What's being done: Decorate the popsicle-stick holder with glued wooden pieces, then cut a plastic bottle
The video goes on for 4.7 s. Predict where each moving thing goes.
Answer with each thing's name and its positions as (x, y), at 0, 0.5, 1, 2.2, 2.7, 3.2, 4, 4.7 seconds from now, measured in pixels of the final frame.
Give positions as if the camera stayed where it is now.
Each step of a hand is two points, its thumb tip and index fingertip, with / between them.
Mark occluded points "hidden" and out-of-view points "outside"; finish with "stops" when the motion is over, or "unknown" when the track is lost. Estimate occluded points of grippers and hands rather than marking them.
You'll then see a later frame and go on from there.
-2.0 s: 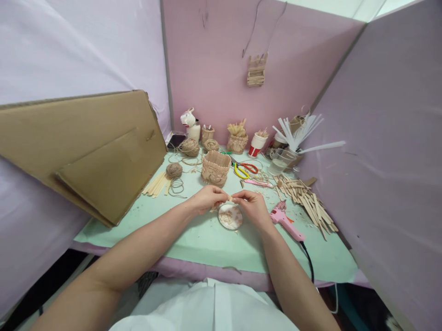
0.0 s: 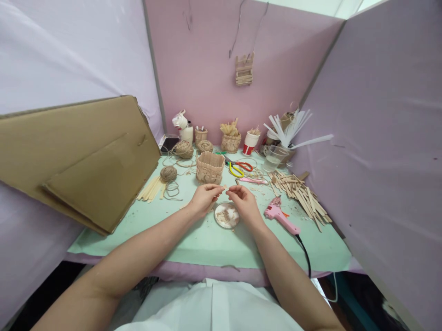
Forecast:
popsicle-stick holder: (210, 168) (210, 168) (210, 168) (210, 168) (212, 168) (211, 169) (222, 172) (225, 173)
small wooden decoration piece: (226, 190) (228, 191) (230, 192) (231, 191) (236, 187) (244, 174) hidden hidden
left hand: (228, 188)/(225, 190) (228, 186)/(224, 189) (229, 191)/(229, 192) (228, 187)/(226, 188) (213, 175)/(213, 160) (220, 168)/(219, 166) (218, 158)/(222, 154) (228, 158)/(227, 161)
right hand: (227, 191)/(230, 189) (230, 189)/(236, 184) (232, 192)/(239, 185) (233, 190)/(241, 185) (239, 187)/(246, 182) (246, 174)/(250, 166) (233, 158)/(222, 153) (234, 151)/(225, 144)

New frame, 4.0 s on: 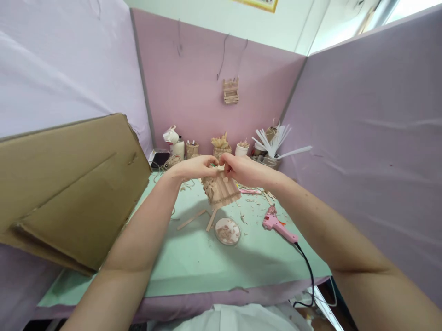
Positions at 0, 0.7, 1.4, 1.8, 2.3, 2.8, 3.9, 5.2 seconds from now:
pink hot glue gun: (278, 226) (278, 226) (272, 221) (279, 205) (269, 197) (267, 197) (267, 199) (272, 219)
popsicle-stick holder: (221, 188) (224, 189) (226, 186) (227, 189) (229, 191) (230, 194) stops
left hand: (217, 175)/(220, 171) (228, 175)/(227, 176) (227, 164)/(224, 166) unknown
right hand: (231, 174)/(221, 170) (233, 167)/(223, 161) (273, 228)/(280, 225) (279, 208)/(281, 214) (272, 200)/(259, 207) (269, 202)/(258, 211) (267, 202)/(259, 211) (275, 222)/(276, 223)

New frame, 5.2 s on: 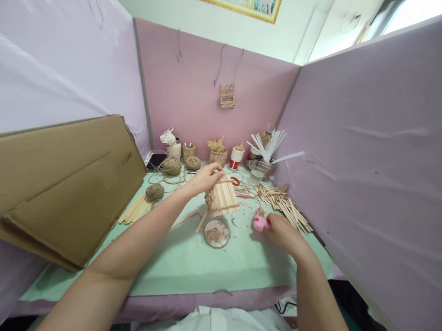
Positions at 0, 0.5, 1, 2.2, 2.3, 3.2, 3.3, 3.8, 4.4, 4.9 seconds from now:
pink hot glue gun: (260, 222) (270, 236) stops
popsicle-stick holder: (222, 197) (225, 201) (225, 197) (224, 196) (224, 196) (224, 194) (224, 194) (224, 194) (219, 186) (217, 182)
small wooden decoration piece: hidden (240, 174) (234, 177) (229, 181) (229, 181) (228, 180) (227, 181) (227, 181) hidden hidden
left hand: (224, 172)/(222, 176) (229, 176)/(226, 180) (225, 172)/(225, 175) (225, 173)/(225, 174) (225, 173)/(224, 174) (224, 171)/(224, 170) (225, 171)/(224, 170) (226, 171)/(225, 170) (220, 177)/(217, 167) (217, 166)/(215, 164)
right hand: (264, 226)/(266, 227) (242, 177)/(241, 179) (234, 175)/(236, 180) (231, 182)/(232, 186) (231, 182)/(231, 186) (230, 181)/(227, 182) (230, 182)/(226, 183) (232, 180)/(226, 181) (238, 185)/(237, 182) (225, 193)/(229, 184)

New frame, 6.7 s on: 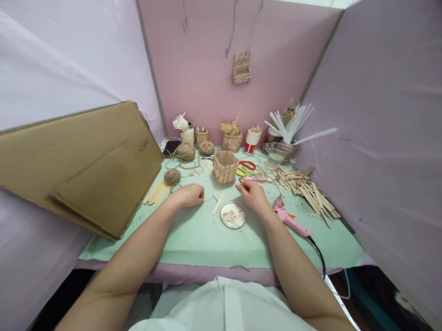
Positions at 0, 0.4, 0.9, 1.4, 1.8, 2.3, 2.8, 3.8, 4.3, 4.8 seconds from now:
tan popsicle stick: (206, 200) (222, 181) (257, 119) hidden hidden hidden hidden hidden hidden hidden
pale popsicle stick: (219, 202) (219, 202) (219, 202) (219, 202) (219, 202) (214, 202) (167, 161) hidden hidden hidden
round lid of wooden bits: (233, 216) (233, 216) (233, 216) (233, 216) (233, 216) (233, 216) (233, 216) (234, 207) stops
left hand: (200, 201)/(200, 201) (221, 187)/(219, 186) (215, 186)/(214, 192) (208, 178)/(206, 185) (213, 190)/(213, 192) (210, 202)/(212, 205) (165, 171)/(168, 170) (205, 184)/(208, 180) (197, 175)/(197, 177) (165, 158)/(165, 160)
right hand: (237, 185)/(241, 193) (226, 182)/(228, 180) (262, 117)/(260, 119) (244, 123)/(242, 125) (242, 131)/(241, 132) (239, 185)/(238, 187) (236, 192)/(235, 194) (234, 218)/(236, 188) (237, 212)/(238, 188) (235, 205)/(233, 194)

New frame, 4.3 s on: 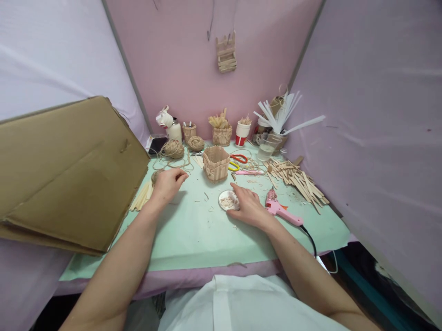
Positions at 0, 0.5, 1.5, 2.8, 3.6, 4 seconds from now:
jute twine strand: (165, 195) (165, 195) (173, 193) (181, 190) (173, 194) (200, 190)
left hand: (186, 174)/(186, 177) (148, 160)/(149, 162) (176, 177)/(177, 184) (211, 188)/(212, 193) (211, 175)/(210, 161) (216, 170)/(216, 169)
right hand: (231, 209)/(230, 184) (228, 203)/(226, 191) (182, 196)/(180, 199) (223, 174)/(227, 167) (223, 174)/(226, 165) (225, 176)/(230, 166)

